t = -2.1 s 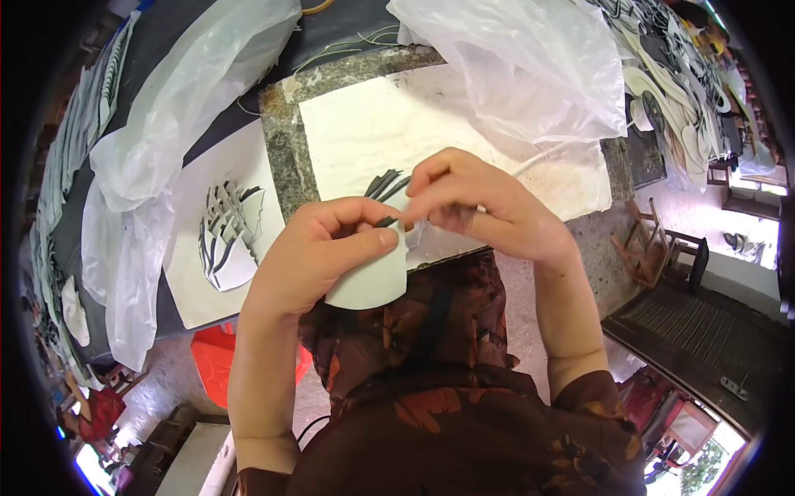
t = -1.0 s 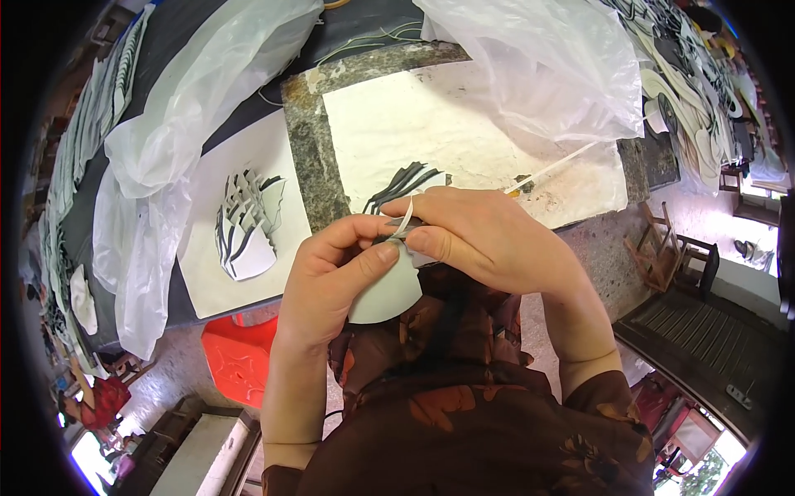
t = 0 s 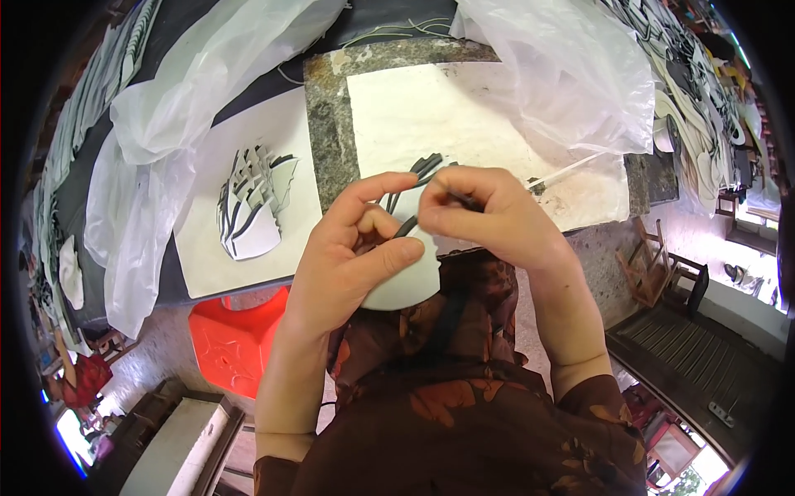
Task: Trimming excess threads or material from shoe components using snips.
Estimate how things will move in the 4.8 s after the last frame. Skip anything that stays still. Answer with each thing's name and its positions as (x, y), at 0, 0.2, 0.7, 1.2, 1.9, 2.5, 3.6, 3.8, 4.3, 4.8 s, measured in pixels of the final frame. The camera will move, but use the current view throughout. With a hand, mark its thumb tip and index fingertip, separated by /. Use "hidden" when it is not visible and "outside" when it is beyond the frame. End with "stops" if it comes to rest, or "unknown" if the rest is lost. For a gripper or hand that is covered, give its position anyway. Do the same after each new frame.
dark metal thread snips: (467, 201) (485, 179) (466, 185) (458, 217) (430, 275) (466, 251) (450, 185) (450, 183) (451, 172) (454, 170)
pale shoe panel with black trim: (407, 272) (403, 251) (399, 248) (256, 224) (247, 209) stops
pale shoe panel with black trim: hidden hidden hidden (423, 204) (435, 242) (429, 237) (417, 213) (418, 213) (430, 213) (436, 212)
left hand: (411, 235)/(407, 182) (323, 192)/(380, 190) (375, 249)/(382, 236) (254, 249)/(246, 216) (336, 231)/(341, 190) (416, 254)/(416, 249) (407, 245)/(417, 220) (406, 244)/(414, 219) (408, 240)/(413, 221) (410, 234)/(420, 199)
right hand: (429, 221)/(428, 215) (440, 197)/(445, 204) (427, 199)/(431, 204) (436, 219)/(427, 218) (431, 271)/(415, 259) (442, 265)/(439, 234) (437, 189)/(447, 190) (437, 189)/(446, 189) (442, 183)/(452, 186) (449, 182)/(456, 183)

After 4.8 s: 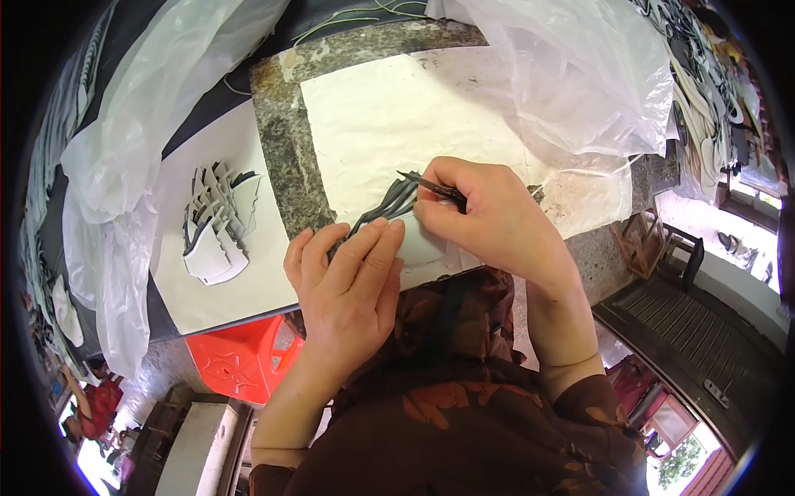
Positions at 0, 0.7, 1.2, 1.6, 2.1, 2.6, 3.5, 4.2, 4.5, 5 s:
dark metal thread snips: (435, 187) (449, 158) (451, 157) (436, 172) (481, 179) (477, 191) (430, 253) (399, 256) (399, 239) (391, 248)
pale shoe panel with black trim: (416, 239) (425, 231) (423, 229) (424, 229) (414, 230) (407, 279) (378, 313) (362, 311) (377, 299) (364, 297)
left hand: (390, 264)/(396, 226) (394, 268)/(415, 217) (393, 270)/(413, 214) (394, 267)/(416, 210) (387, 264)/(383, 212) (414, 246)/(403, 249) (381, 264)/(394, 243) (357, 262)/(368, 244) (360, 265)/(373, 249) (354, 256)/(360, 249)
right hand: (429, 204)/(438, 201) (444, 168)/(459, 169) (444, 169)/(455, 172) (435, 182)/(449, 182) (452, 200)/(462, 199) (447, 225)/(448, 226) (444, 268)/(427, 236) (412, 276)/(399, 245) (412, 272)/(399, 234) (403, 268)/(394, 235)

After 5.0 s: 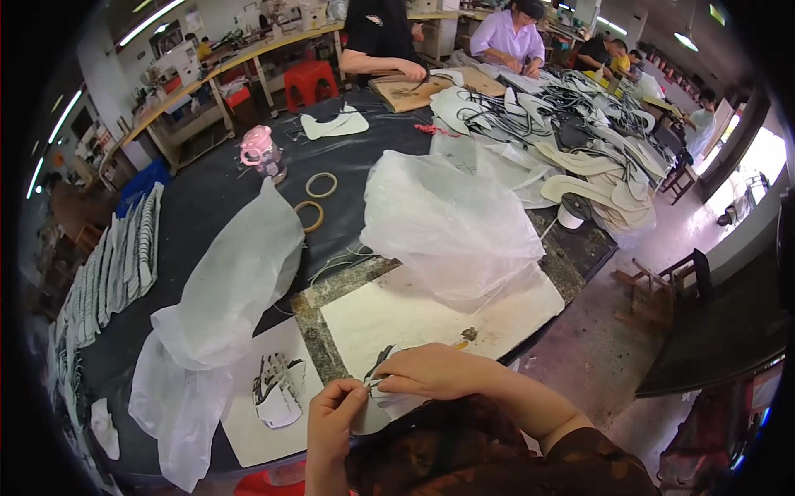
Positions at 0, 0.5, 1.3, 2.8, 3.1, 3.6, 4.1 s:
dark metal thread snips: (379, 382) (381, 378) (393, 339) (395, 352) (395, 358) (403, 349) (423, 329)
pale shoe panel with black trim: (371, 413) (386, 408) (380, 394) (377, 398) (378, 403) (383, 394) (360, 363)
left hand: (361, 390)/(365, 388) (378, 385)/(381, 377) (374, 373)/(350, 339) (377, 379)/(374, 374) (381, 384)/(378, 381) (379, 382)/(374, 366) (331, 376)/(332, 373)
right hand: (384, 386)/(383, 379) (386, 386)/(386, 379) (381, 353)/(374, 361) (379, 368)/(382, 371) (381, 372)/(385, 377) (390, 366)/(391, 373) (404, 340)/(392, 347)

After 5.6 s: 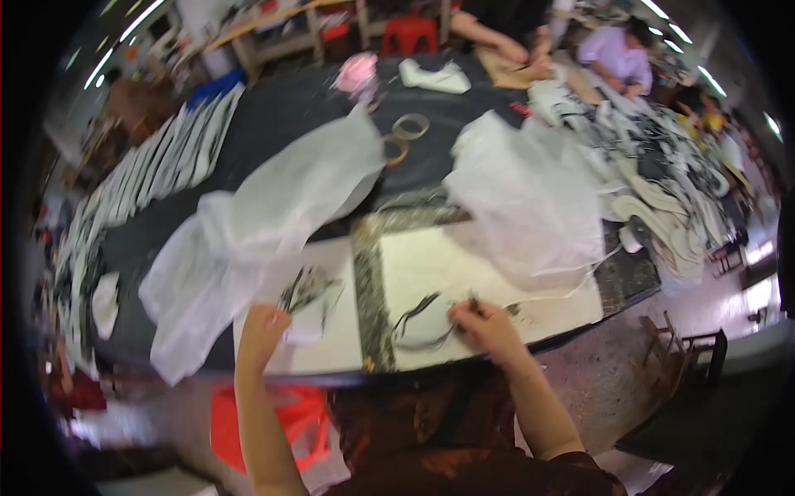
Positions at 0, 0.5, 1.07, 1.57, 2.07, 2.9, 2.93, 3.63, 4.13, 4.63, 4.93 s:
dark metal thread snips: (476, 306) (466, 309) (463, 310) (472, 308) (476, 304) (456, 354) (456, 356) (454, 338) (452, 347) (482, 320) (437, 323)
pale shoe panel with black trim: (425, 324) (425, 324) (425, 324) (425, 324) (425, 324) (436, 343) (436, 343) (425, 340) (415, 361) (436, 351) (411, 347)
stack of pale black-trimmed shoe panels: (307, 304) (313, 302) (315, 304) (499, 207) (301, 316) stops
left hand: (286, 320)/(282, 320) (300, 334)/(281, 298) (308, 340)/(292, 320) (446, 286)/(385, 173) (309, 349)/(294, 317) (445, 327)/(456, 328) (447, 327)/(459, 330) (423, 329)/(422, 326) (417, 347)/(414, 346) (412, 359)/(415, 343) (414, 362)/(416, 342)
right hand: (456, 311)/(451, 313) (448, 313)/(440, 316) (445, 315)/(438, 316) (452, 314)/(445, 317) (459, 313)/(451, 315) (453, 360)/(442, 355) (451, 363)/(441, 357) (443, 345)/(436, 331) (438, 354)/(436, 350) (454, 333)/(458, 330) (415, 338)/(418, 334)

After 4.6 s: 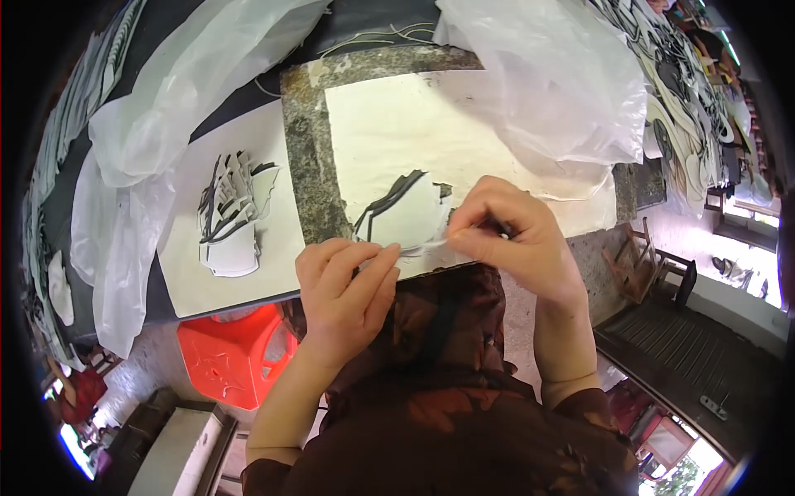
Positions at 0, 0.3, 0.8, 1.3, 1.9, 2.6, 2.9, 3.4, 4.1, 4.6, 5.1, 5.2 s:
dark metal thread snips: (498, 224) (426, 224) (414, 193) (410, 196) (412, 197) (421, 192) (427, 187) (423, 185) (422, 157) (426, 147) stops
pale shoe panel with black trim: (419, 254) (384, 247) (401, 241) (398, 241) (402, 240) (410, 239) (415, 237) (417, 235) (424, 229) stops
left hand: (388, 271)/(391, 250) (390, 273)/(392, 247) (389, 268)/(395, 243) (388, 268)/(393, 245) (389, 266)/(396, 244) (392, 265)/(397, 242) (391, 255)/(391, 225) (389, 255)/(393, 217) (393, 256)/(406, 207) (395, 253)/(412, 200) (389, 259)/(410, 198) (389, 259)/(411, 198)
right hand: (454, 241)/(459, 236) (393, 249)/(396, 240) (401, 213)/(408, 209) (402, 211)/(409, 205) (405, 209)/(414, 199) (413, 201)/(422, 193) (418, 194)/(428, 186) (426, 185)/(436, 187) (427, 160)/(439, 162) (426, 155)/(444, 159) stops

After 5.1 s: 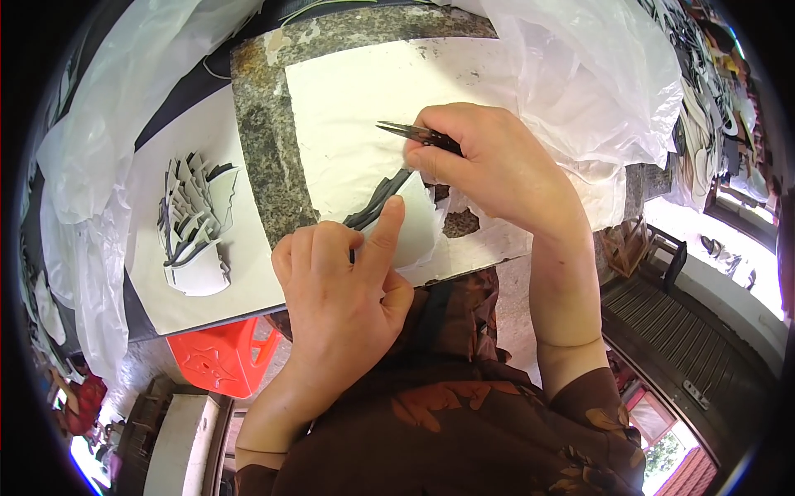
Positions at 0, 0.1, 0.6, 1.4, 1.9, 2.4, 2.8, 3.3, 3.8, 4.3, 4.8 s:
dark metal thread snips: (422, 135) (421, 134) (427, 149) (409, 140) (398, 135) (384, 127) (386, 131) (386, 127) (388, 128) (384, 133) (361, 129)
pale shoe panel with black trim: (412, 227) (413, 227) (414, 227) (398, 221) (364, 199) (350, 192) (351, 194) (350, 193) (353, 193) hidden hidden
stack of pale black-trimmed shoe panels: (195, 224) (195, 224) (195, 224) (195, 224) hidden hidden hidden hidden (196, 171) hidden hidden
left hand: (374, 274)/(397, 205) (374, 274)/(398, 205) (381, 268)/(401, 200) (203, 273)/(144, 200) (193, 246)/(178, 170) (181, 221)/(182, 159) (200, 244)/(184, 165) (199, 243)/(158, 162) (261, 363)/(125, 74) unknown
right hand: (422, 151)/(438, 153) (421, 147)/(435, 151) (419, 167)/(426, 161) (424, 195)/(418, 168) (389, 182)/(387, 155) (377, 172)/(378, 149) (379, 175)/(381, 152) (378, 173)/(381, 149) (378, 173)/(380, 153) (380, 175)/(380, 153) (358, 172)/(363, 151)

